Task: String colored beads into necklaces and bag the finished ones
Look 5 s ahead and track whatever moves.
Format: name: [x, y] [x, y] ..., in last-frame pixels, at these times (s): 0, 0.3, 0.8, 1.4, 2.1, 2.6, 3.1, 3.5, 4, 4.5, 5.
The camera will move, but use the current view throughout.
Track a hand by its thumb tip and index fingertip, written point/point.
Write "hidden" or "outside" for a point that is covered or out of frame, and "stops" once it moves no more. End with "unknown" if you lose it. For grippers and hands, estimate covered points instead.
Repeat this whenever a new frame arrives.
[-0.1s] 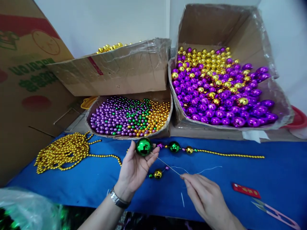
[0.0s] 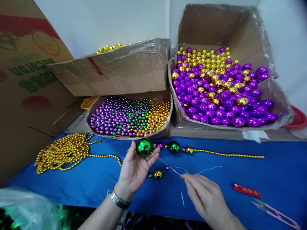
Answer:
large green bead: [144, 147] [151, 150] [153, 152] [156, 155] [175, 162] [176, 160] [175, 157] [177, 159] [178, 165] [182, 167] [187, 170]
long threaded needle: [168, 165] [169, 164] [169, 165] [170, 166] [164, 151] [165, 149] [164, 144] [167, 147] [181, 146] [197, 146] [191, 141]
left hand: [137, 142]/[148, 141] [144, 146]/[151, 142] [149, 152]/[152, 143] [149, 154]/[151, 144] [147, 141]/[152, 132] [144, 128]/[145, 127] [152, 134]/[156, 130] [157, 136]/[160, 134] [178, 155]/[178, 159] [211, 112]/[209, 113] [191, 103]/[191, 101]
right hand: [189, 184]/[181, 179] [187, 180]/[178, 174] [183, 177]/[176, 174] [184, 177]/[176, 172] [186, 175]/[180, 170] [188, 172]/[182, 168] [188, 169]/[183, 168] [191, 172]/[185, 169] [193, 169]/[188, 164] [200, 159]/[190, 157] [202, 163]/[193, 156]

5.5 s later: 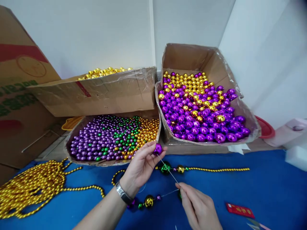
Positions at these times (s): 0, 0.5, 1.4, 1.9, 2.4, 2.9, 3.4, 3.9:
long threaded needle: [169, 170] [168, 172] [163, 167] [160, 170] [158, 169] stops
medium purple bead: [158, 149] [155, 151] [173, 182] [171, 183] [169, 184] stops
left hand: [156, 146]/[156, 143] [155, 148]/[152, 147] [131, 149]/[134, 146] [123, 151]/[126, 153] [129, 146]/[131, 145] [132, 150]/[135, 147] [143, 153]/[146, 150] [149, 162]/[150, 155]
right hand: [184, 195]/[177, 186] [184, 197]/[176, 189] [181, 199]/[175, 191] [179, 199]/[173, 193] [179, 198]/[172, 195] stops

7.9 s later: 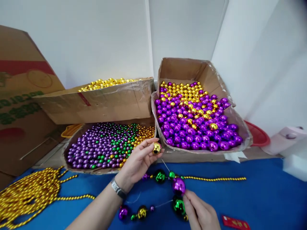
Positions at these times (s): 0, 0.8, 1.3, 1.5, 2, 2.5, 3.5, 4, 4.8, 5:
long threaded needle: [167, 168] [156, 174] [155, 173] [155, 172] [157, 170] [158, 168] [149, 167] [152, 168] [148, 168] [145, 168]
medium purple bead: [178, 186] [168, 193] [167, 194] [166, 190] [165, 192] [170, 196] [166, 194] [168, 196] [166, 194] [164, 194]
small green bead: [172, 175] [161, 180] [160, 181] [159, 178] [159, 180] [166, 186] [160, 183] [163, 185] [160, 185] [158, 184]
medium gold bead: [156, 148] [147, 160] [146, 162] [151, 170] [149, 172] [161, 177] [154, 175] [157, 176] [154, 177] [151, 176]
left hand: [155, 145]/[158, 140] [146, 161]/[145, 154] [146, 163]/[144, 157] [151, 171]/[151, 164] [150, 174]/[146, 161] [123, 153]/[125, 148] [134, 152]/[136, 148] [128, 152]/[131, 151] [133, 154]/[138, 152] [134, 157]/[138, 155]
right hand: [185, 200]/[179, 198] [176, 207]/[170, 203] [175, 208]/[169, 205] [174, 205]/[168, 203] [168, 206]/[165, 196] [173, 197]/[173, 186] [171, 196]/[171, 186] [174, 199]/[173, 188] [173, 198]/[171, 189] [171, 197]/[170, 187]

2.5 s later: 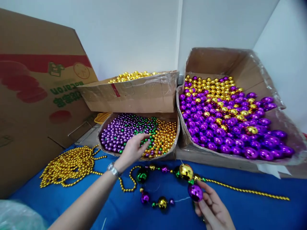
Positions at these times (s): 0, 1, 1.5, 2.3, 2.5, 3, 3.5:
long threaded needle: [182, 163] [173, 160] [175, 161] [172, 161] [170, 160] hidden hidden
medium purple bead: [195, 192] [192, 190] [193, 192] [191, 190] [190, 190] stops
small green bead: [191, 182] [185, 178] [187, 180] [185, 180] [183, 178] stops
medium gold bead: [186, 172] [179, 169] [181, 170] [178, 170] [176, 169] [175, 170] [174, 171]
small light purple bead: hidden hidden hidden hidden [164, 150] [166, 155] [168, 159]
left hand: [149, 142]/[150, 138] [160, 143]/[161, 139] [154, 142]/[155, 141] [159, 144]/[162, 143] [162, 148]/[164, 146] [165, 153]/[166, 152] [168, 157]/[168, 155]

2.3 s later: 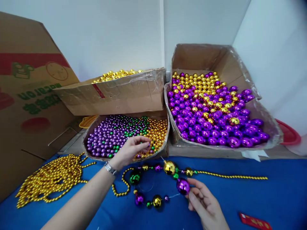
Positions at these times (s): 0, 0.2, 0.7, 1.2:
small light purple bead: hidden [153, 150] [155, 155] [158, 159]
left hand: [149, 145]/[152, 143] [151, 148]/[154, 146] [154, 153]/[155, 151] [157, 157]/[157, 154]

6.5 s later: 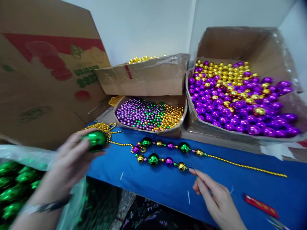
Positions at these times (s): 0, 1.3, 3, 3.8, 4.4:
long threaded needle: [189, 160] [185, 168] [179, 151] [181, 145] hidden
extra-large green bead: [94, 141] [169, 147] [189, 164] [190, 157] [201, 172]
small gold bead: hidden hidden hidden [176, 134] [196, 161]
left hand: [94, 139]/[107, 130] [165, 140]/[175, 146] [168, 120]/[166, 119] [175, 131]/[178, 133] [198, 158]/[197, 159]
right hand: [198, 182]/[189, 170] [203, 195]/[194, 186] [197, 178]/[191, 172] [199, 171]/[194, 174] [210, 182]/[205, 182]

